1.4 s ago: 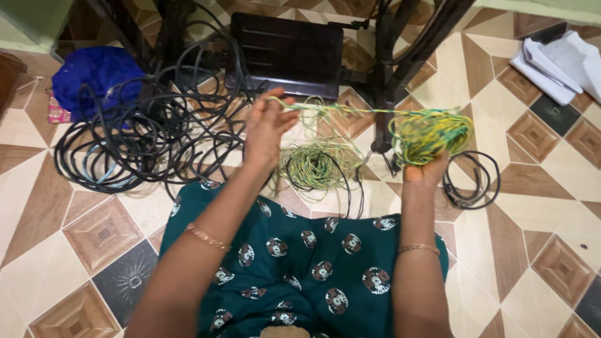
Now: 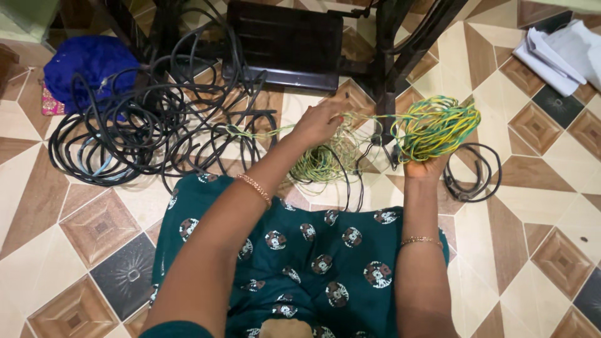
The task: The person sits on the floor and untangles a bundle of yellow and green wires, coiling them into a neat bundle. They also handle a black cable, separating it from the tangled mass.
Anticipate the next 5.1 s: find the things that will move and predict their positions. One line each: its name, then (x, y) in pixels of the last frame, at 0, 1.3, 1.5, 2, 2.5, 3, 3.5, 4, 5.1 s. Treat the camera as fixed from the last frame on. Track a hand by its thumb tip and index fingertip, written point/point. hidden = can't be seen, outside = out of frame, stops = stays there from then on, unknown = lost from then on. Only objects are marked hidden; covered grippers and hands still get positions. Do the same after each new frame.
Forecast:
yellow and green wire coil: (435, 130) (459, 128) (452, 133) (375, 163) (369, 165) (387, 157) (349, 166) (389, 163) (410, 148)
left hand: (341, 119)/(345, 106) (321, 114)/(326, 99) (315, 113)/(320, 101) (337, 128)/(341, 114) (343, 131)/(337, 123) (331, 123)/(334, 132) (291, 87)/(284, 97) (336, 142)/(335, 126) (289, 130)/(294, 115)
right hand: (450, 125)/(440, 115) (471, 123)/(466, 109) (468, 120)/(457, 107) (384, 131)/(365, 122) (377, 140)/(366, 131) (401, 132)/(383, 128) (363, 150)/(353, 139) (386, 136)/(369, 133) (425, 145)/(428, 134)

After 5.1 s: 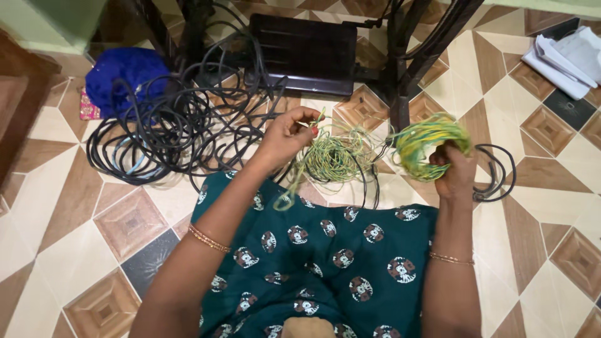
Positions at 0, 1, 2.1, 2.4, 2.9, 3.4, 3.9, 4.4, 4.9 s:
yellow and green wire coil: (431, 147) (463, 146) (354, 194) (408, 202) (395, 206) (341, 199) (411, 208) (412, 207) (400, 198)
left hand: (315, 130)/(320, 116) (314, 145)/(329, 134) (333, 161)/(342, 153) (302, 136)/(316, 114) (318, 156)/(301, 154) (332, 168)/(328, 159) (315, 130)/(320, 133) (282, 104)/(297, 118) (356, 157)/(353, 148)
right hand: (445, 146)/(448, 136) (486, 142)/(495, 132) (371, 181)/(358, 162) (433, 170)/(408, 155) (396, 159)/(373, 156) (356, 183)/(340, 166) (415, 165)/(405, 169) (418, 169)/(406, 174) (412, 159)/(396, 157)

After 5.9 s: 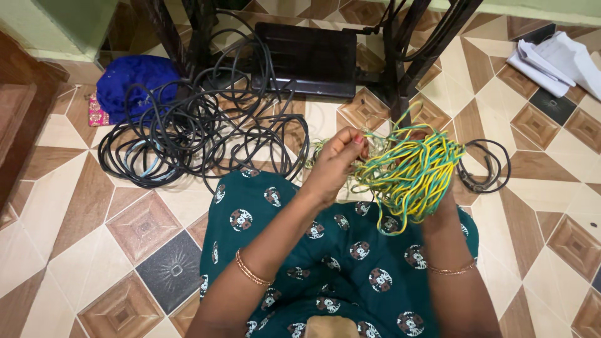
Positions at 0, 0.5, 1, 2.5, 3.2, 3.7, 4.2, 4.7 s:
yellow and green wire coil: (413, 173) (401, 175) (402, 203) (367, 203) (352, 172) (324, 148) (332, 131) (239, 91)
left hand: (362, 137)/(366, 146) (336, 136)/(356, 139) (353, 151)/(362, 132) (357, 188)/(354, 178) (328, 148)/(336, 134) (292, 133)/(305, 122) (301, 114)/(313, 121) (188, 97)/(210, 112)
right hand: (442, 139)/(415, 136) (409, 155)/(399, 142) (425, 190)/(407, 156) (384, 183)/(384, 176) (378, 151)/(372, 142) (360, 188)/(368, 178) (372, 168)/(384, 166) (448, 139)/(437, 148)

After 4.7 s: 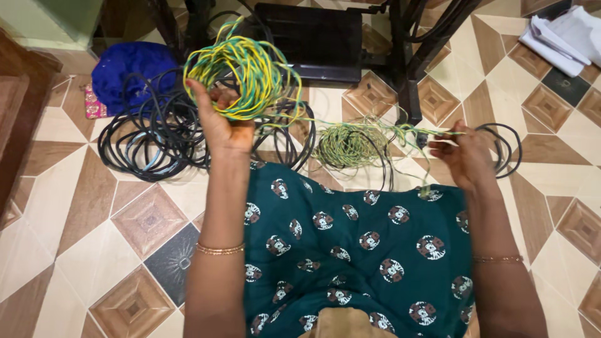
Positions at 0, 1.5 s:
yellow and green wire coil: (239, 75) (264, 82)
left hand: (186, 83)/(210, 99) (226, 76)/(244, 83)
right hand: (461, 121)/(449, 130) (365, 157)/(363, 137)

